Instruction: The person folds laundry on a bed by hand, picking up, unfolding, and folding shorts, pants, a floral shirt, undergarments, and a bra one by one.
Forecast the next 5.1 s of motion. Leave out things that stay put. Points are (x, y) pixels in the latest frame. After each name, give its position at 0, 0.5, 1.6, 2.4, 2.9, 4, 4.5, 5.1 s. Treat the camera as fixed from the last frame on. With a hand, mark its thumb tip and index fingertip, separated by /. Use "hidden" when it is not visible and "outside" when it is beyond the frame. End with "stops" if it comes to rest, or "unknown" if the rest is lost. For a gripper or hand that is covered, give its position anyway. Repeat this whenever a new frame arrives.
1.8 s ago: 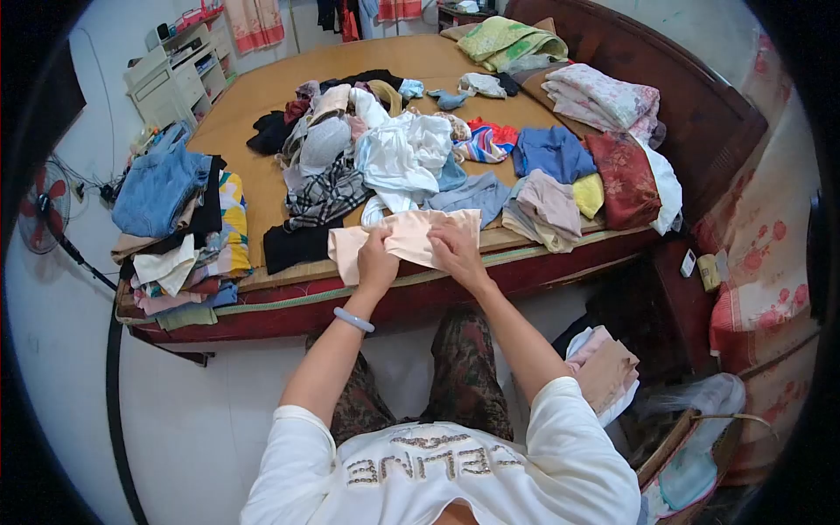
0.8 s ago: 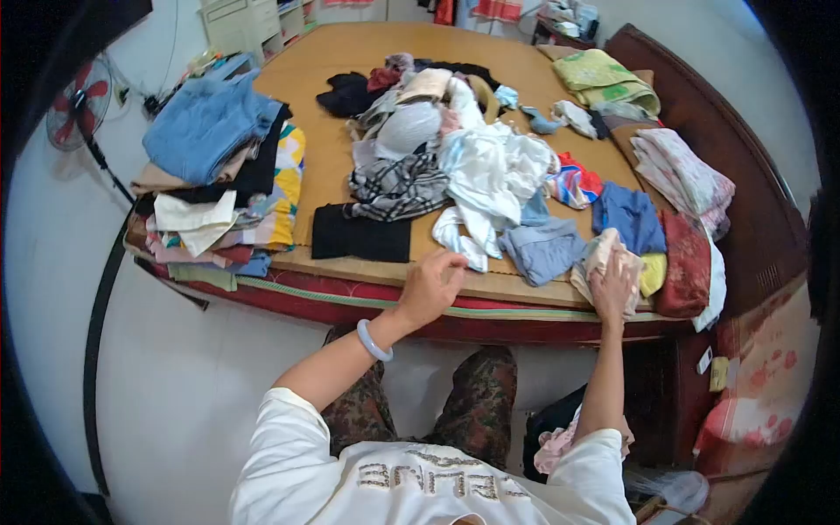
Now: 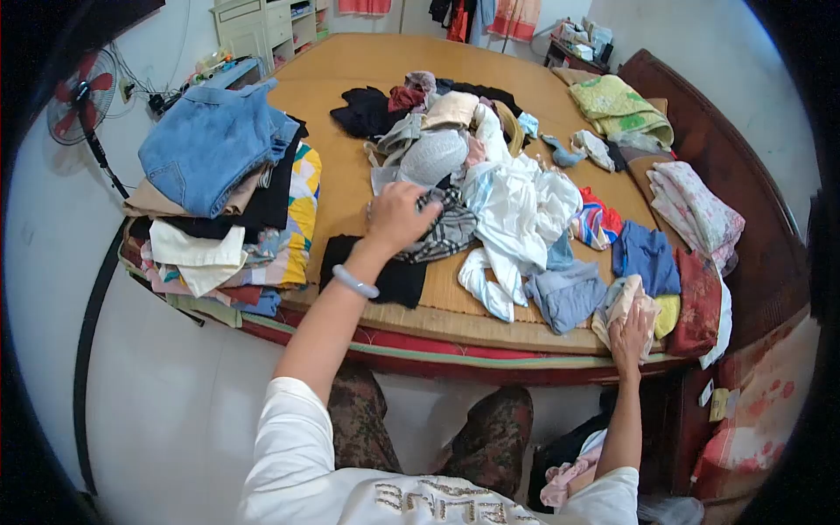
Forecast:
black shorts: (364, 112) (364, 112) (366, 108) (374, 149) (365, 128) (365, 128) (365, 128) (373, 145)
dark red underwear: (406, 98) (406, 98) (406, 98) (407, 123) (439, 120) (413, 139) (407, 147) (451, 146)
pale lilac underwear: (420, 83) (420, 83) (420, 83) (402, 98) (396, 107) stops
black and grey plaid garment: (440, 226) (426, 224) (417, 231) (432, 259) stops
left hand: (437, 205)/(425, 194) (438, 220)/(426, 195) (410, 199)/(407, 189) (406, 203)/(390, 180) (398, 196)/(375, 178) (379, 168)/(388, 155) (351, 158)/(372, 148) (340, 173)/(339, 175)
right hand: (617, 324)/(634, 302) (497, 180)/(499, 144) (396, 146)/(384, 135) (415, 132)/(417, 118) (470, 109)/(457, 103) (451, 89)/(450, 89) (468, 92)/(464, 94) (391, 187)/(388, 158)

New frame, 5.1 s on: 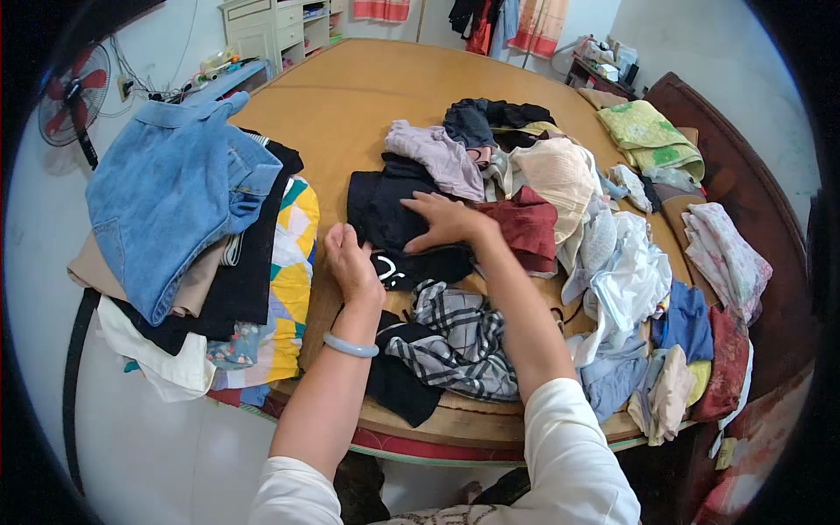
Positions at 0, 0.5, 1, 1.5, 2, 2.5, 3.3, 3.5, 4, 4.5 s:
black shorts: (394, 206) (372, 220) (378, 213) (364, 231) (376, 228) (376, 228) (376, 228) (376, 228) hidden hidden
pale lilac underwear: (436, 155) (436, 155) (436, 155) (436, 155) (430, 152) (375, 186) (375, 186) (375, 186) hidden hidden
cream bra: (556, 181) (556, 181) (556, 181) (556, 181) (556, 181) (563, 174) (429, 201) (429, 194) hidden hidden
light grey lace bra: (597, 243) (597, 243) (597, 243) (597, 243) (597, 243) (597, 243) (559, 209) (559, 215) (421, 198) (427, 167)
white garment with blue print: hidden hidden hidden hidden hidden hidden (502, 153) (498, 162) (311, 199) (345, 203)
yellow and black floral shirt: hidden hidden hidden hidden hidden hidden (622, 194) (622, 194) (622, 194) (542, 198)
left hand: (344, 225)/(343, 224) (413, 256)/(401, 241) (442, 263)/(429, 247) (476, 302)/(481, 292) (465, 289)/(462, 284) (468, 292)/(462, 285) (468, 289)/(449, 257) (471, 277)/(443, 235) (449, 257)/(445, 247) (402, 234)/(408, 220)
right hand: (411, 244)/(408, 202) (410, 195)/(406, 179) (454, 184)/(453, 179) (417, 197)/(417, 200) (450, 184)/(457, 179) (560, 174)/(585, 169) (431, 169)/(429, 154) (507, 196)/(528, 192) (346, 238)/(347, 196) (539, 199)/(550, 189)

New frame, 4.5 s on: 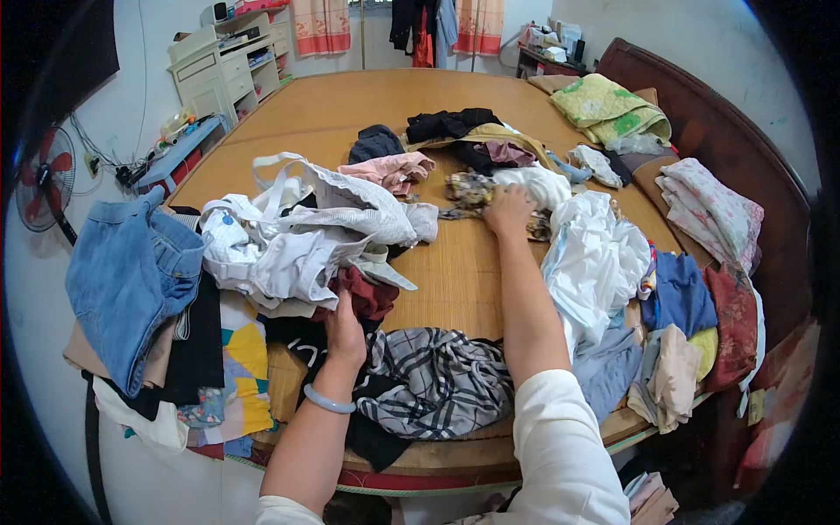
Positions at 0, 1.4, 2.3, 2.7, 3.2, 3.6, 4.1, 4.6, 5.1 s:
black underwear: (450, 123) (475, 124) (563, 266) (574, 431) (572, 504) outside outside (660, 504) (669, 472)
yellow and black floral shirt: (492, 203) (474, 278) stops
small ivory garment: (538, 184) (513, 235) stops
left hand: (339, 278)/(347, 262) (349, 277)/(355, 265) (413, 258)/(421, 258) (575, 459)/(592, 431) outside unknown
right hand: (491, 205)/(501, 191) (525, 111)/(511, 108) (632, 205)/(611, 206) (654, 332)/(632, 361) (672, 477)/(671, 463) (654, 476)/(652, 466) unknown

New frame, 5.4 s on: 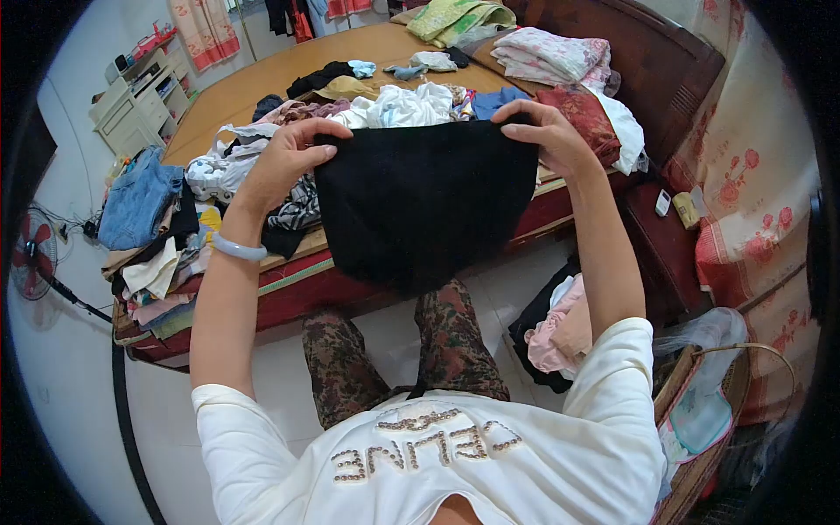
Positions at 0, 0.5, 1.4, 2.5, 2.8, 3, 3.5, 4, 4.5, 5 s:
black underwear: (425, 199) (413, 194) (404, 207) (448, 338) (450, 341) (452, 334) (449, 310) (455, 340) (459, 343) (446, 328)
left hand: (336, 151)/(350, 126) (318, 155)/(341, 129) (302, 212)/(270, 210) (390, 394)/(397, 389) (390, 402)/(398, 396) (381, 387)/(389, 380) (380, 270)/(384, 264) (390, 368)/(396, 355) (446, 332)/(427, 315) (429, 316)/(437, 309)
right hand: (507, 130)/(496, 115) (512, 160)/(502, 150) (509, 162)/(518, 145) (534, 374)/(532, 372) (530, 383)/(523, 379) (543, 362)/(530, 355) (524, 258)/(515, 254) (517, 363)/(510, 360) (476, 324)/(479, 314) (448, 316)/(440, 314)

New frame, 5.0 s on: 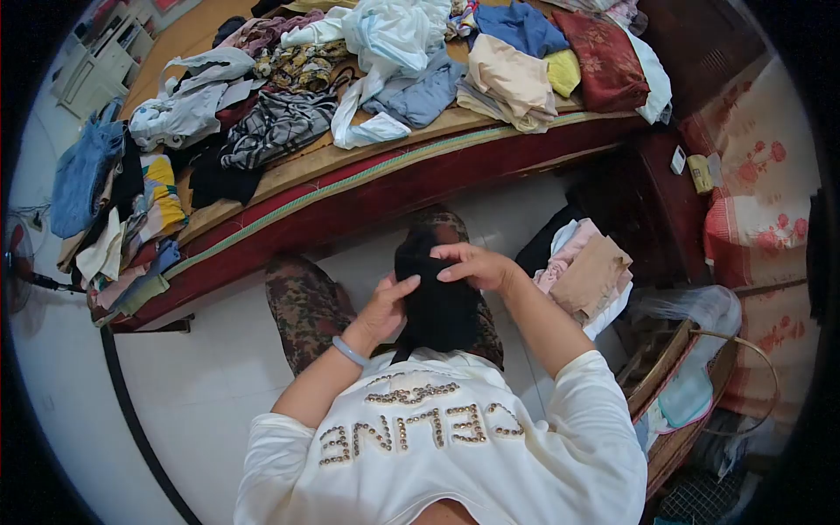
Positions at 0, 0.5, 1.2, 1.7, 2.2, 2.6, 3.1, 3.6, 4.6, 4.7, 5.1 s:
black underwear: (437, 291) (432, 261) (556, 49) (523, 66) (525, 72) stops
white and pale blue garment: (394, 42) (394, 42) (394, 42) (394, 42) (397, 35) (335, 59) (308, 82) outside outside stops
yellow and black floral shirt: (303, 67) (303, 67) (303, 67) (303, 67) (303, 67) (303, 67) (303, 67) (303, 67) (302, 70) (331, 65) outside
left hand: (416, 276)/(425, 264) (379, 232)/(420, 231) (372, 217)/(407, 208) (343, 123)/(357, 118) (259, 71)/(276, 65) (271, 77)/(281, 59) (225, 83)/(249, 61) (234, 78)/(250, 62) (309, 88)/(321, 91) (308, 85)/(320, 88) (306, 81)/(317, 83)
right hand: (439, 277)/(430, 273) (466, 211)/(441, 204) (585, 51)/(578, 31) (499, 74)/(506, 54) (379, 26)/(402, 11) (269, 112)/(258, 89) (290, 53)/(293, 36) (351, 14)/outside (306, 70)/(297, 56) (318, 41)/(317, 32) outside

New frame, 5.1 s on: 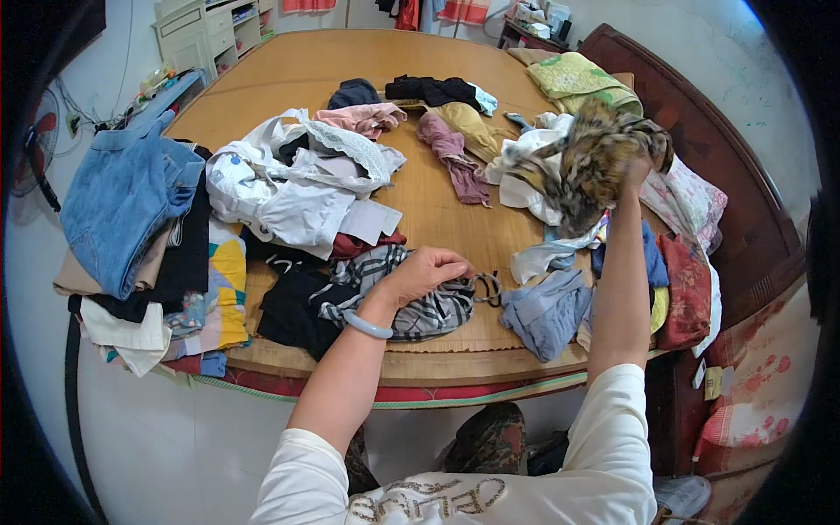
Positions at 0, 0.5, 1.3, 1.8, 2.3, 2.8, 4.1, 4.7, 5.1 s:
yellow and black floral shirt: (597, 161) (563, 191) (563, 191) (563, 191) (563, 191) (563, 191) hidden hidden hidden
mauve underwear: (454, 157) (448, 148) (616, 445) (646, 489) (639, 487) (575, 490) (493, 465) (492, 465) (498, 471)
left hand: (465, 270)/(472, 274) (464, 264)/(471, 267) (552, 297)/(566, 267) (577, 355)/(596, 355) (524, 336)/(517, 334) (487, 500)/(497, 499) (410, 481)/(408, 479) (412, 483)/(406, 483) (393, 477)/(392, 470)
right hand: (624, 139)/(620, 136) (467, 176)/(474, 170) (641, 396)/(642, 383) (661, 426)/(656, 423) (691, 419)/(688, 433) (596, 494)/(602, 491) (518, 502)/(525, 497) (522, 499)/(534, 488) (555, 486)/(560, 479)

